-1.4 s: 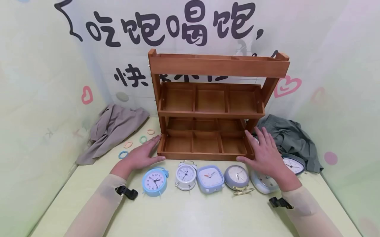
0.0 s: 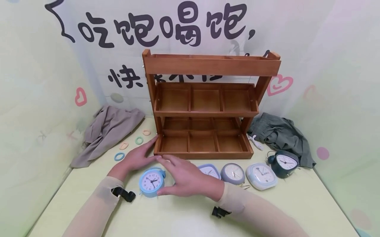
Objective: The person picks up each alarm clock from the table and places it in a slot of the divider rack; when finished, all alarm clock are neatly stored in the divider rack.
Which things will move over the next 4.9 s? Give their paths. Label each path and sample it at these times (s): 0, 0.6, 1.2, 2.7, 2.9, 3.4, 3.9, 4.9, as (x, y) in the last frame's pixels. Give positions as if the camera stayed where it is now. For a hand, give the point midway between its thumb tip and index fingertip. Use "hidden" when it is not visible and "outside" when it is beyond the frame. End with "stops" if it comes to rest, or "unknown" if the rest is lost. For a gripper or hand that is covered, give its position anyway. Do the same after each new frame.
light blue twin-bell alarm clock: (152, 182) (151, 182) (151, 183) (174, 137) (173, 138) (174, 140) stops
right hand: (157, 175) (151, 184) (150, 182) (173, 139) (173, 139) (174, 141) (175, 142) (180, 178)

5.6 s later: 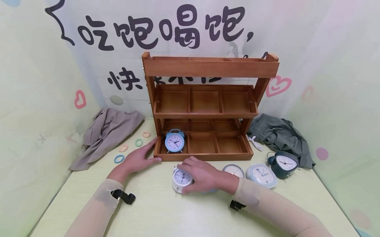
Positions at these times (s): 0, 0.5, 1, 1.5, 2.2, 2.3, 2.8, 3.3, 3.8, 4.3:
white twin-bell alarm clock: (182, 179) (185, 168) (200, 140) (201, 143) stops
periwinkle square alarm clock: (206, 180) (206, 180) (206, 180) (206, 180) (206, 180) (206, 180) (208, 179) (207, 179) (209, 171) (229, 142)
right hand: (179, 181) (182, 167) (196, 141) (199, 144) (202, 144) (204, 150) (206, 177) (205, 181) (207, 174) (227, 144)

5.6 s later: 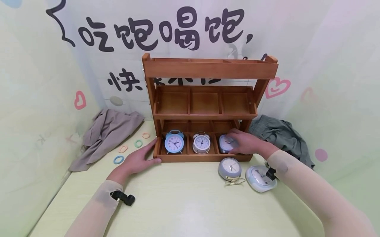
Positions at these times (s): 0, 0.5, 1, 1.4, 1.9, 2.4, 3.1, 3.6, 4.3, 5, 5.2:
round gray alarm clock with gold stand: (230, 169) (230, 169) (230, 169) (230, 169) (228, 169) (226, 172) (202, 129) (181, 97) (170, 100) stops
right hand: (227, 146) (228, 145) (231, 146) (231, 165) (228, 173) (225, 175) (202, 132) (178, 99) (166, 100) stops

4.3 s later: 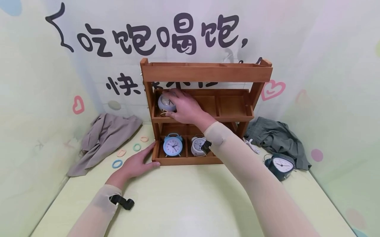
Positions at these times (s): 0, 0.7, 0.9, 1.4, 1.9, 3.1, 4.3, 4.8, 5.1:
pale blue rounded alarm clock: (252, 178) (252, 178) (252, 178) (252, 178) (252, 178) (254, 179) (215, 117) (202, 100) (199, 102)
right hand: (164, 103) (164, 102) (165, 103) (169, 109) (215, 137) (252, 181) (213, 118) (199, 100) (196, 101)

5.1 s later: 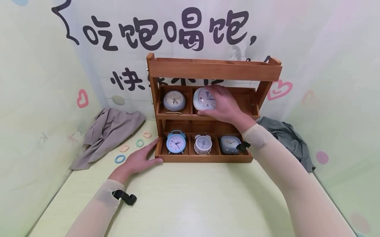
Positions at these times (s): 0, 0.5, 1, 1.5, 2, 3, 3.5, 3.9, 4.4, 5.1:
dark green twin-bell alarm clock: (289, 167) (289, 167) (289, 167) (289, 167) (289, 167) (285, 167) (285, 167) (279, 166) (268, 137) (246, 99)
right hand: (201, 98) (202, 99) (202, 101) (217, 109) (259, 136) (281, 168) (283, 166) (277, 164) (264, 138) (243, 98)

